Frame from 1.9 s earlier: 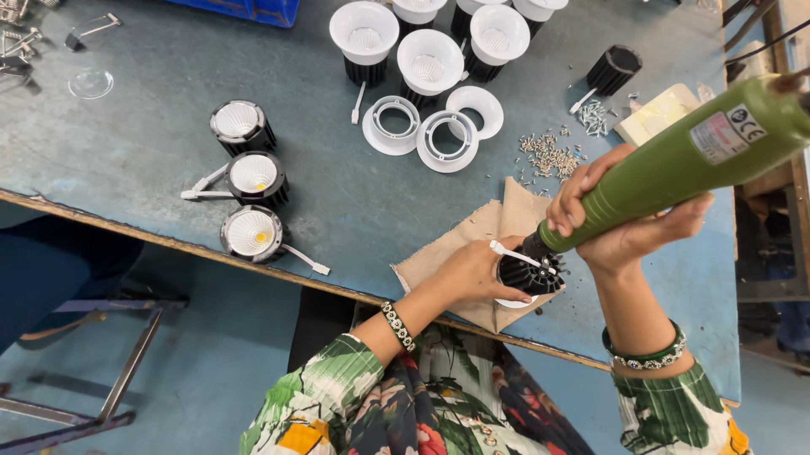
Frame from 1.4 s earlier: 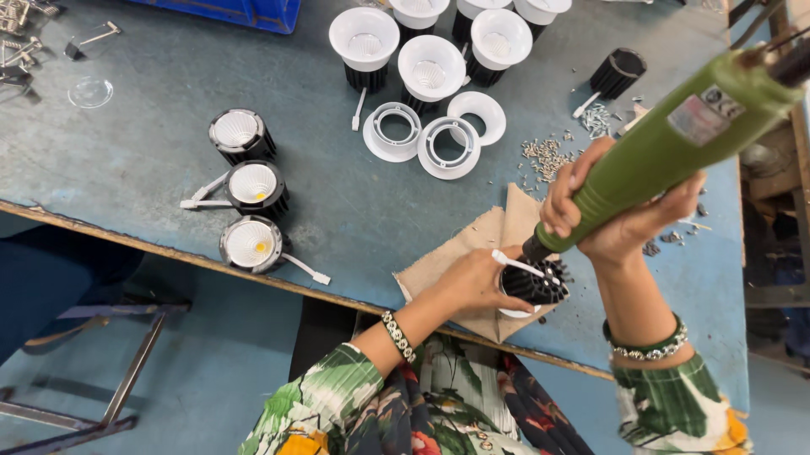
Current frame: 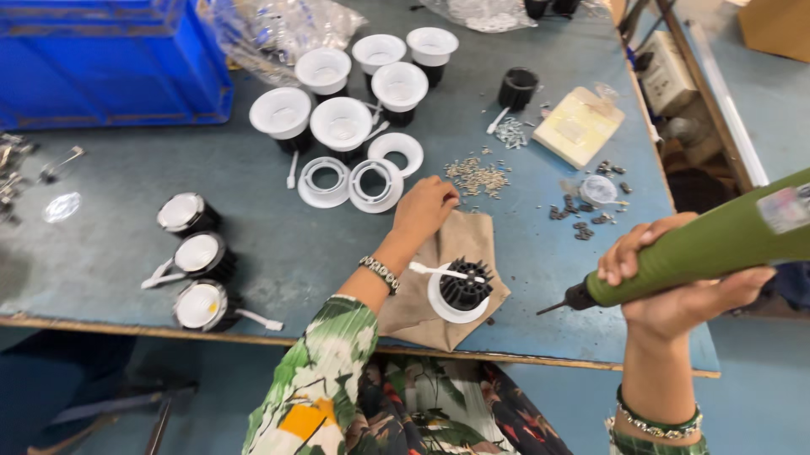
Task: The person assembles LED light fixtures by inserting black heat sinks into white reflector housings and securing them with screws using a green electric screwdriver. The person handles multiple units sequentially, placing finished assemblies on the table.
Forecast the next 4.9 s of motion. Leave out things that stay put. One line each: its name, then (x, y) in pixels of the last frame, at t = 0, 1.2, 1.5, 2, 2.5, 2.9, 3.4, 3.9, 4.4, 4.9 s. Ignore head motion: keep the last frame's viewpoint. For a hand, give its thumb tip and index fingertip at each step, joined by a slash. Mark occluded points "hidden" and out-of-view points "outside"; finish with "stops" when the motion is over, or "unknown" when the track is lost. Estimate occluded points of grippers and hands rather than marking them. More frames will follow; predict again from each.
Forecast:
green electric screwdriver: (709, 246) (714, 272) (712, 273) (712, 281) (730, 273) (721, 246) (673, 253) (612, 219) (577, 214) (593, 216)
left hand: (456, 205)/(454, 201) (451, 336)/(447, 318) (467, 335)/(453, 308) (469, 334)/(458, 306) (479, 321)/(468, 283) (463, 307)/(494, 265) (456, 303)/(491, 264) (456, 301)/(490, 264) (461, 304)/(484, 268) (463, 312)/(492, 270)
right hand: (775, 294)/(653, 264) outside/(638, 285) outside/(653, 285) outside/(656, 290) outside/(664, 285) (765, 297)/(630, 250) (705, 300)/(587, 252) (655, 262)/(550, 236) (617, 252)/(520, 239) (638, 240)/(532, 231)

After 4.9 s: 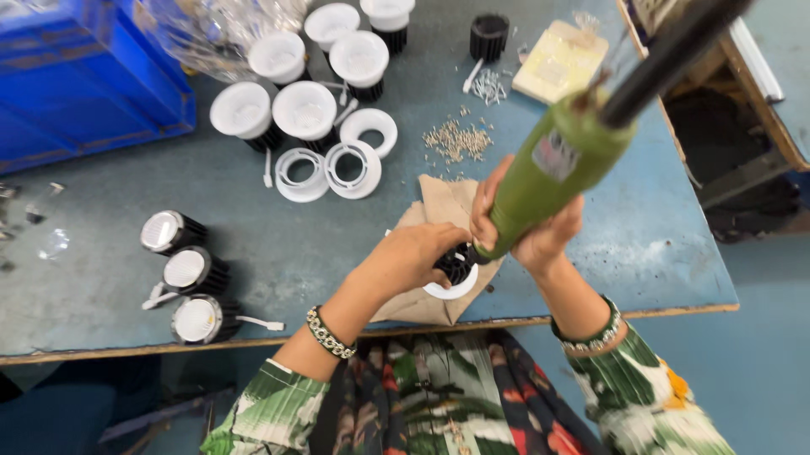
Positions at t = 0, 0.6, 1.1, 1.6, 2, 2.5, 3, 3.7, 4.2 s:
green electric screwdriver: (547, 174) (566, 160) (562, 168) (541, 181) (533, 180) (564, 186) (765, 127) (733, 149) (718, 160)
black LED fixture with white reflector: (452, 269) (453, 268) (452, 266) (451, 268) (448, 266) (453, 270) (451, 250) (452, 260) (449, 276)
left hand: (448, 290)/(470, 243) (443, 286)/(470, 239) (446, 285)/(472, 238) (445, 287)/(463, 243) (445, 284)/(465, 243) (444, 290)/(469, 245) (437, 273)/(443, 210) (403, 269)/(450, 266) (404, 284)/(455, 282)
right hand: (593, 195)/(491, 199) (616, 193)/(504, 205) (610, 209)/(505, 206) (567, 219)/(482, 210) (564, 209)/(481, 206) (600, 235)/(501, 220) outside/(710, 110) (682, 199)/(742, 149) (672, 206)/(727, 157)

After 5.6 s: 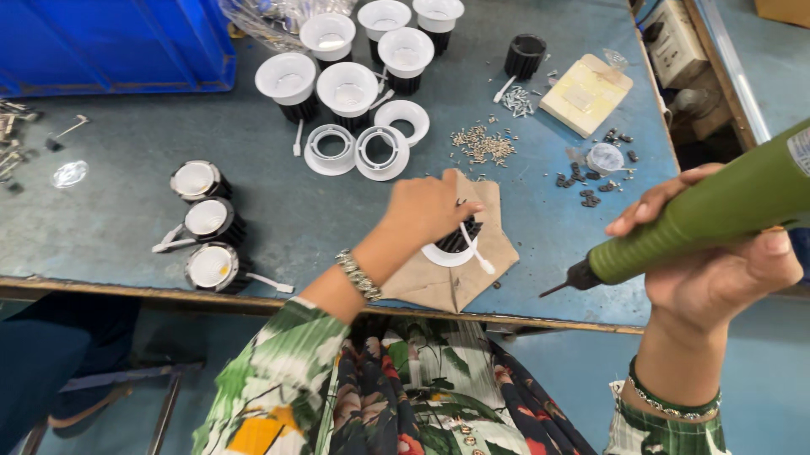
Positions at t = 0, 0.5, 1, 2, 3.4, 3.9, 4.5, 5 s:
green electric screwdriver: (709, 212) (652, 196) (602, 187) (583, 147) (554, 103) (639, 111) (786, 233) (726, 177)
black LED fixture with white reflector: (453, 238) (447, 240) (481, 235) (474, 236) (473, 234) (473, 238) (434, 208) (274, 125)
left hand: (478, 211)/(443, 188) (482, 201)/(482, 221) (495, 170)/(506, 204) (482, 191)/(492, 214) (482, 191)/(494, 214) (484, 207)/(484, 197) (399, 197)/(416, 181) (235, 100)/(276, 102)
right hand: (782, 251)/(691, 200) (784, 274)/(656, 218) outside/(710, 190) (715, 242)/(605, 196) (646, 191)/(548, 177) (705, 167)/(589, 158) (766, 245)/(791, 192) (488, 281)/(499, 249)

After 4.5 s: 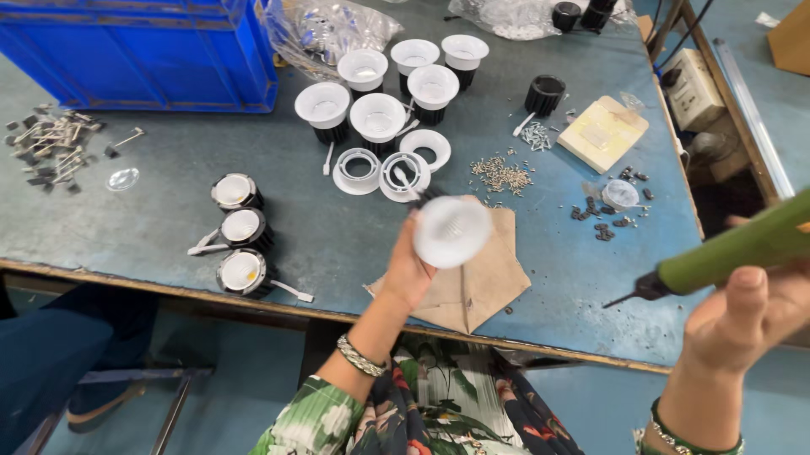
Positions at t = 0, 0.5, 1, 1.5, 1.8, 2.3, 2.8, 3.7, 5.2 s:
green electric screwdriver: (740, 249) (735, 194) (729, 139) stops
black LED fixture with white reflector: (449, 229) (310, 146) (298, 134) stops
black heat sink LED module: (243, 273) (243, 273) (243, 273) (243, 273) (249, 269) (323, 221) (458, 297) (497, 278) (516, 272)
black heat sink LED module: (246, 229) (246, 229) (246, 229) (246, 229) (246, 229) (315, 185) (325, 190) stops
white reflector housing: (404, 176) (404, 176) (404, 176) (404, 176) (404, 176) (404, 176) (404, 176) (404, 176) (481, 284)
left hand: (417, 217)/(434, 204) (277, 122)/(311, 126) (252, 125)/(273, 159) (272, 194)/(233, 173) (288, 294)/(195, 245) (348, 221)/(293, 190) (494, 321)/(452, 254) (455, 181)/(458, 175) (479, 318)/(473, 249)
right hand: (756, 276)/(782, 230) (497, 303)/(510, 272) (477, 305)/(479, 289) (481, 304)/(483, 293) (479, 305)/(481, 293) (480, 306)/(480, 296) (508, 282)/(460, 271) (529, 267)/(487, 264) (524, 278)/(522, 245)

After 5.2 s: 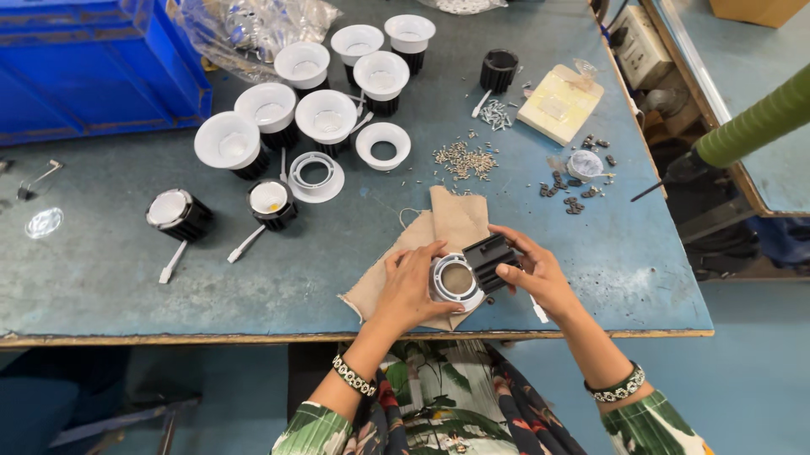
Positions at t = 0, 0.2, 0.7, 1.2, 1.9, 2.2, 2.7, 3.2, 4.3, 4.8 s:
green electric screwdriver: (753, 129) (753, 129) (753, 129) (753, 129) (753, 129) (753, 129) (753, 129) (753, 129) (753, 129) (774, 41)
black heat sink LED module: (491, 262) (483, 261) (465, 268) (451, 261) (457, 266) (456, 268) (456, 261) (462, 269) stops
beige cloth: (430, 240) (430, 240) (430, 240) (430, 240) (430, 240) (430, 240) (430, 240) (430, 240) (424, 268) (418, 262)
left hand: (460, 315)/(443, 244) (463, 313)/(447, 247) (477, 317)/(444, 245) (453, 294)/(444, 234) (452, 297)/(458, 244) (448, 300)/(459, 245) (448, 307)/(436, 221) (457, 319)/(418, 251) (454, 225)/(452, 217) (450, 190)/(449, 186)
right hand: (499, 269)/(494, 231) (487, 266)/(486, 233) (449, 276)/(480, 239) (486, 289)/(500, 254) (454, 304)/(485, 252) (453, 304)/(486, 251) (476, 354)/(475, 337) (469, 312)/(471, 303) (505, 367)/(503, 357) (778, 112)/(732, 70)

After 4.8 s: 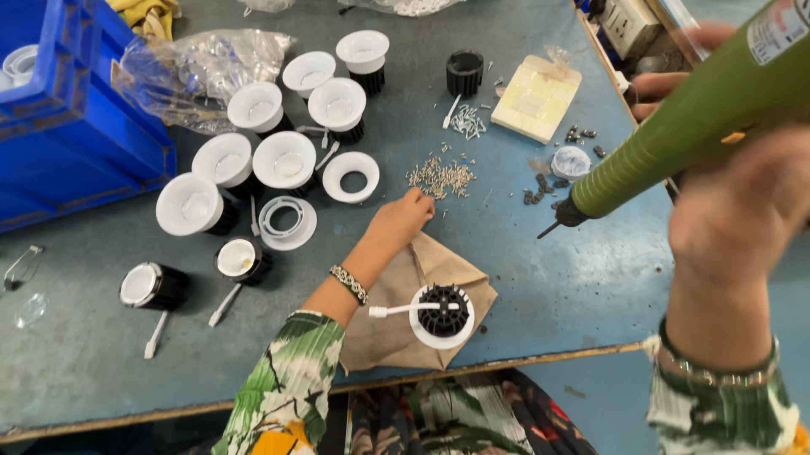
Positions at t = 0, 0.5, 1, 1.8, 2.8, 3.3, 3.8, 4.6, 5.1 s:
green electric screwdriver: (683, 126) (675, 257) (620, 348) (619, 355) (679, 338) (767, 306) (699, 263) (596, 241) (551, 230)
left hand: (430, 214)/(428, 210) (314, 238)/(331, 246) (424, 379)/(431, 364) (435, 388)/(439, 373) (381, 391)/(372, 370) (366, 394)/(367, 369) (385, 413)/(400, 377) (454, 333)/(441, 280) (456, 334)/(442, 281)
right hand: (747, 140)/(693, 82) (789, 289)/(632, 218) outside/(670, 289) (791, 383)/(679, 294) outside/(656, 298) outside/(652, 264) (717, 313)/(590, 242) (621, 285)/(515, 232) (589, 285)/(477, 232)

